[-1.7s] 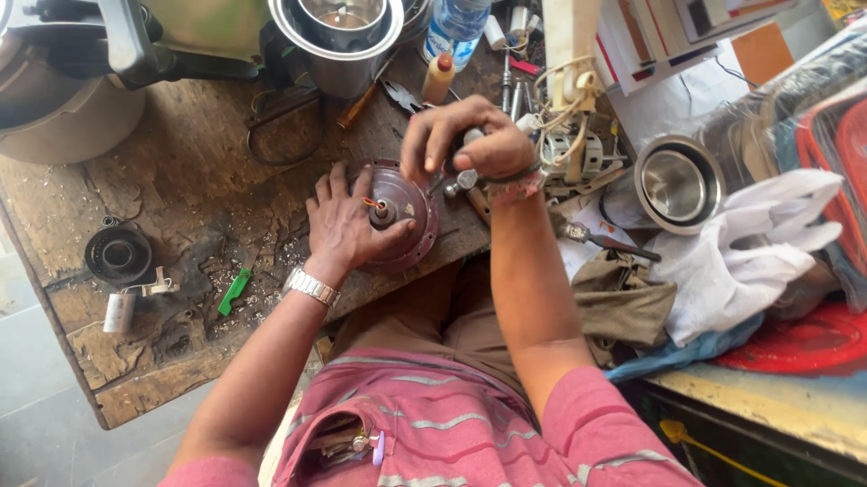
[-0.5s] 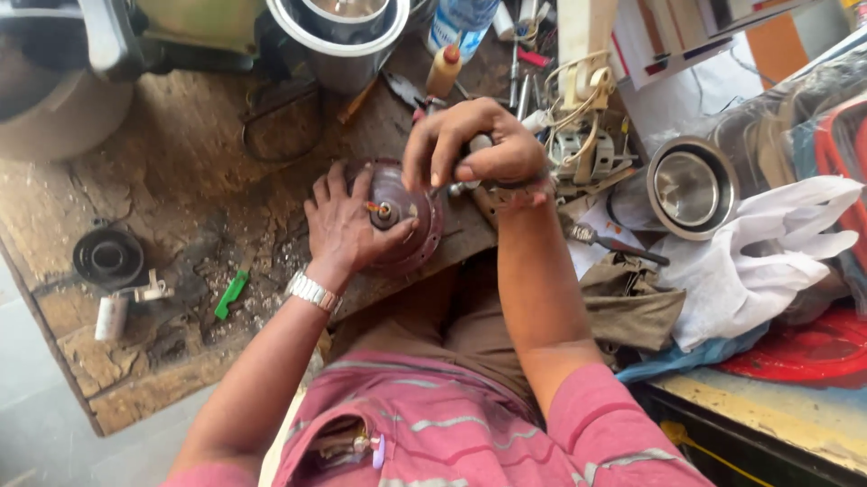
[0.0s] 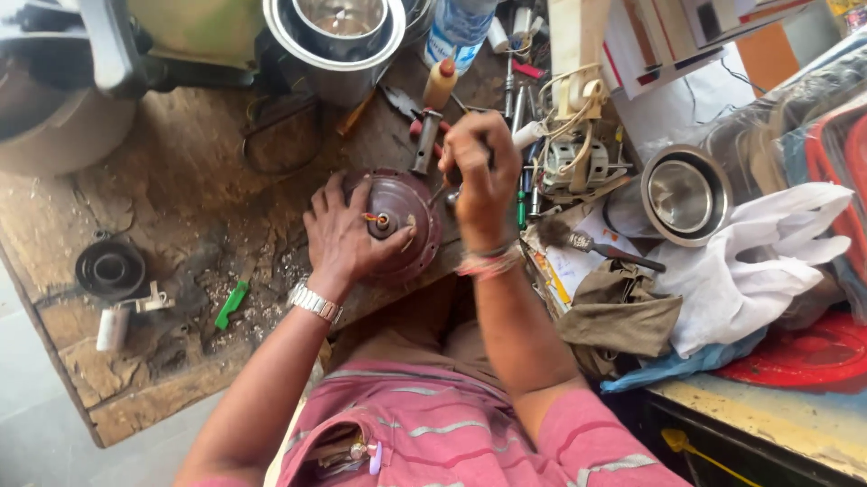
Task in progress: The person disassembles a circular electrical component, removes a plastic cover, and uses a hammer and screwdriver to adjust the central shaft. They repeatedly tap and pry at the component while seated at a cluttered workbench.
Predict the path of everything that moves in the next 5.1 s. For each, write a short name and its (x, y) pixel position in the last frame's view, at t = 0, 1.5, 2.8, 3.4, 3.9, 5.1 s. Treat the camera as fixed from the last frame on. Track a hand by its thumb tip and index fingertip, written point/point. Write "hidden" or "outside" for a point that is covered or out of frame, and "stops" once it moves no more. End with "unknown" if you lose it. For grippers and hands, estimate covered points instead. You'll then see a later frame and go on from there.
round maroon fan motor: (389, 225) (390, 232) (393, 229) (391, 222) (387, 230) (375, 254)
black-handled screwdriver: (448, 183) (457, 170) (507, 205) (523, 64) (569, 270) (504, 284)
left hand: (411, 238)/(368, 183) (409, 240)/(369, 190) (414, 237)/(370, 185) (408, 230)/(368, 182) (406, 237)/(363, 185) (382, 263)/(371, 200)
right hand: (474, 139)/(457, 147) (487, 138)/(476, 148) (478, 180)/(463, 192) (499, 122)/(483, 131) (565, 230)/(555, 230) (466, 265)/(483, 233)

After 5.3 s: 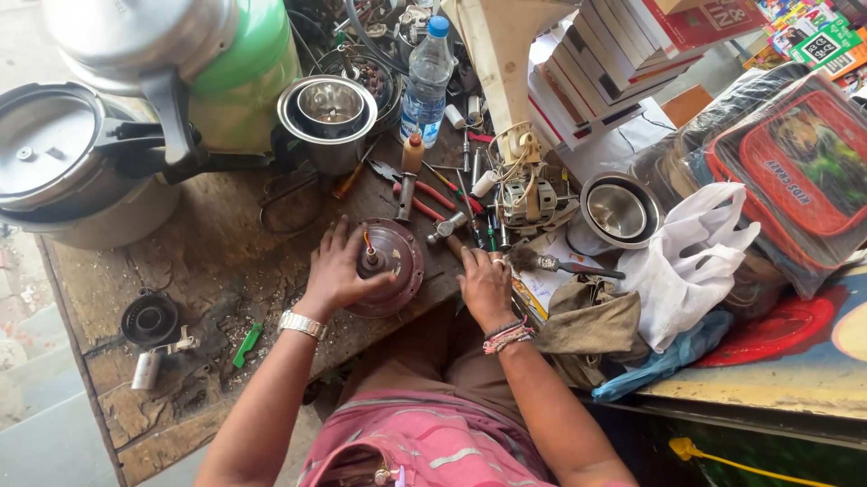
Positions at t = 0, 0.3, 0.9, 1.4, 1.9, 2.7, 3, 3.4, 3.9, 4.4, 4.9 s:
round maroon fan motor: (378, 266) (379, 270) (381, 265) (375, 266) (379, 261) (377, 255) (389, 250) (394, 248) (386, 244) (388, 252) (385, 257)
wooden-handled ball-peen hammer: (458, 249) (454, 254) (441, 259) (416, 269) (437, 262) (410, 272) (464, 257) (435, 272) (452, 270) (458, 246) (455, 248)
left hand: (390, 282)/(363, 225) (394, 282)/(355, 230) (399, 294)/(360, 231) (400, 289)/(352, 230) (390, 306)/(353, 231) (395, 300)/(351, 233) (410, 284)/(359, 224) (409, 286)/(363, 221) (403, 289)/(363, 220) (390, 296)/(373, 219) (377, 296)/(381, 225)
right hand: (461, 278)/(466, 248) (463, 274)/(463, 254) (431, 277)/(432, 266) (411, 284)/(419, 286) (422, 284)/(427, 278) (404, 294)/(409, 298) (452, 286)/(449, 281) (430, 294)/(435, 296) (447, 286)/(445, 292) (469, 243)/(451, 265) (452, 260)/(475, 250)

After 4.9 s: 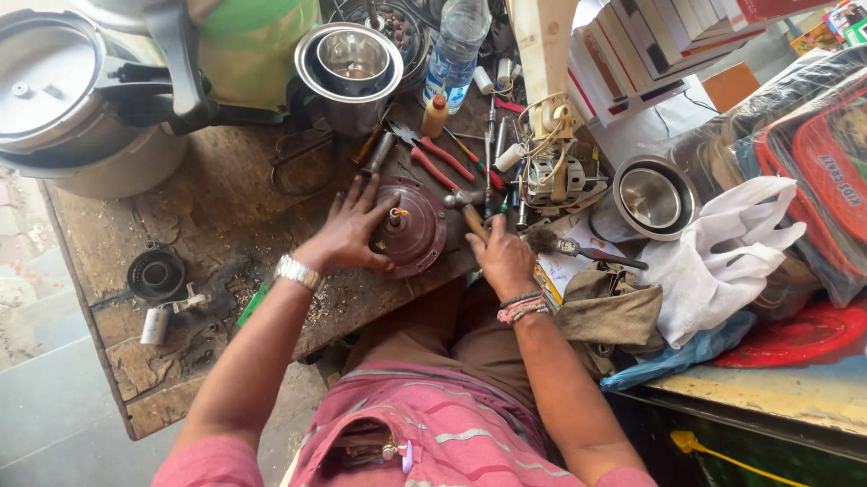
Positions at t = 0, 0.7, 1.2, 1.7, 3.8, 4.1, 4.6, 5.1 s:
round maroon fan motor: (400, 226) (394, 228) (391, 223) (390, 225) (397, 246) (406, 240) (408, 242) (404, 236)
left hand: (390, 265)/(398, 192) (414, 178)/(413, 206) (430, 181)/(422, 209) (424, 193)/(420, 203) (400, 180)/(396, 221) (409, 178)/(408, 216) (437, 202)/(425, 211) (421, 226)/(378, 185)
right hand: (468, 233)/(492, 224) (393, 263)/(420, 210) (389, 264)/(419, 209) (399, 261)/(414, 200) (415, 333)/(417, 327) (474, 318)/(470, 321) (480, 283)/(484, 278) (488, 257)/(496, 232)

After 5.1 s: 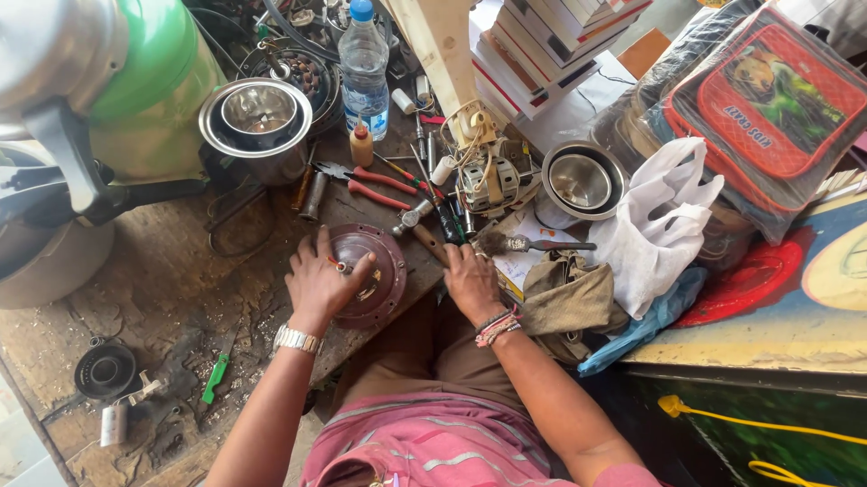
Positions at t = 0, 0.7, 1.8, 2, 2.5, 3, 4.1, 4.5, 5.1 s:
round maroon fan motor: (356, 275) (306, 287) (303, 288) (307, 284) (311, 302) (341, 273) (378, 316) (349, 290) (340, 278)
wooden-handled ball-peen hammer: (431, 242) (445, 265) (367, 295) (438, 287) (398, 292) (427, 236) (432, 248) stops
left hand: (370, 261)/(320, 230) (301, 279)/(327, 245) (316, 286)/(332, 256) (325, 286)/(338, 258) (305, 274)/(326, 254) (344, 256)/(300, 228) (412, 295)/(402, 315) (383, 233)/(369, 267) (355, 217)/(351, 257)
right hand: (448, 273)/(450, 247) (428, 299)/(419, 278) (382, 335)/(386, 327) (399, 325)/(397, 317) (399, 319)/(404, 316) (431, 260)/(441, 236) (347, 286)/(346, 285) (464, 348)/(463, 352) (440, 363)/(440, 365)

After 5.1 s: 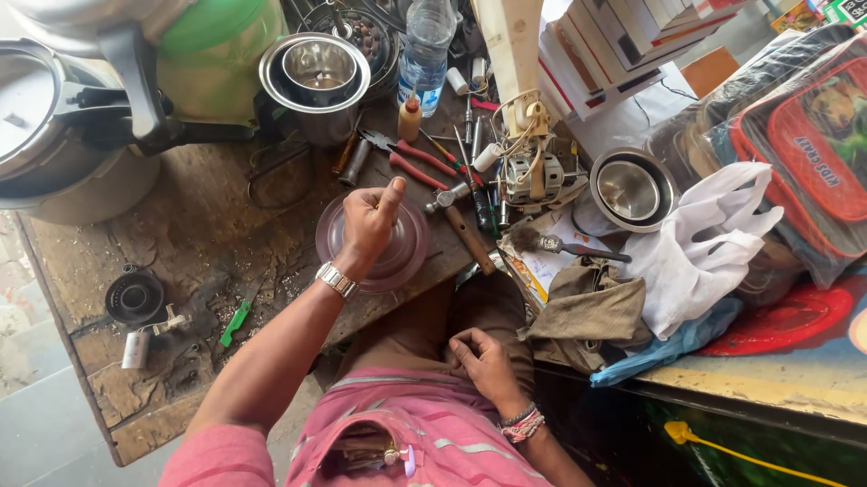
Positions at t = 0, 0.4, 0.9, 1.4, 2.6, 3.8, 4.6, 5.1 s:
small oil bottle with red nozzle: (409, 120) (409, 120) (409, 120) (409, 120) (409, 120) (435, 169) (405, 214) (410, 217)
left hand: (399, 182)/(386, 222) (398, 181)/(389, 221) (397, 178)/(392, 216) (399, 176)/(395, 214) (353, 249)/(312, 217) (352, 265)/(349, 212) (351, 265)/(345, 201) (352, 266)/(347, 199)
right hand: (453, 343)/(452, 345) (455, 344)/(455, 344) (461, 331)/(459, 332) (459, 331)/(459, 333) (465, 289)/(465, 290) (430, 185)/(445, 162) (408, 226)/(417, 197) (413, 228)/(421, 200)

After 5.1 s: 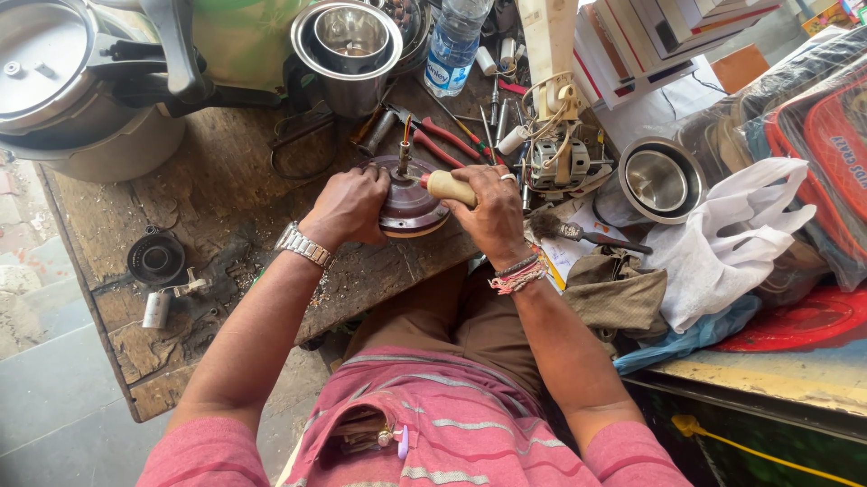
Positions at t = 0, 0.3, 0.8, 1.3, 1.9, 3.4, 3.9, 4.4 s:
round maroon fan motor: (402, 198) (403, 198) (405, 194) (406, 199) (409, 200) (495, 289) (490, 266) (488, 255)
small oil bottle with red nozzle: (448, 187) (453, 185) (485, 113) (437, 92) (446, 77) stops
left hand: (379, 238)/(378, 171) (379, 239)/(377, 172) (389, 257)/(383, 180) (392, 261)/(385, 181) (397, 263)/(384, 182) (447, 269)/(475, 266) (432, 282)/(457, 294) (433, 281)/(458, 291)
right hand: (444, 203)/(455, 174) (449, 201)/(464, 173) (480, 128)/(507, 111) (439, 109)/(451, 73) (381, 157)/(380, 170) (423, 113)/(461, 197) (449, 108)/(476, 184) (445, 107)/(468, 175)

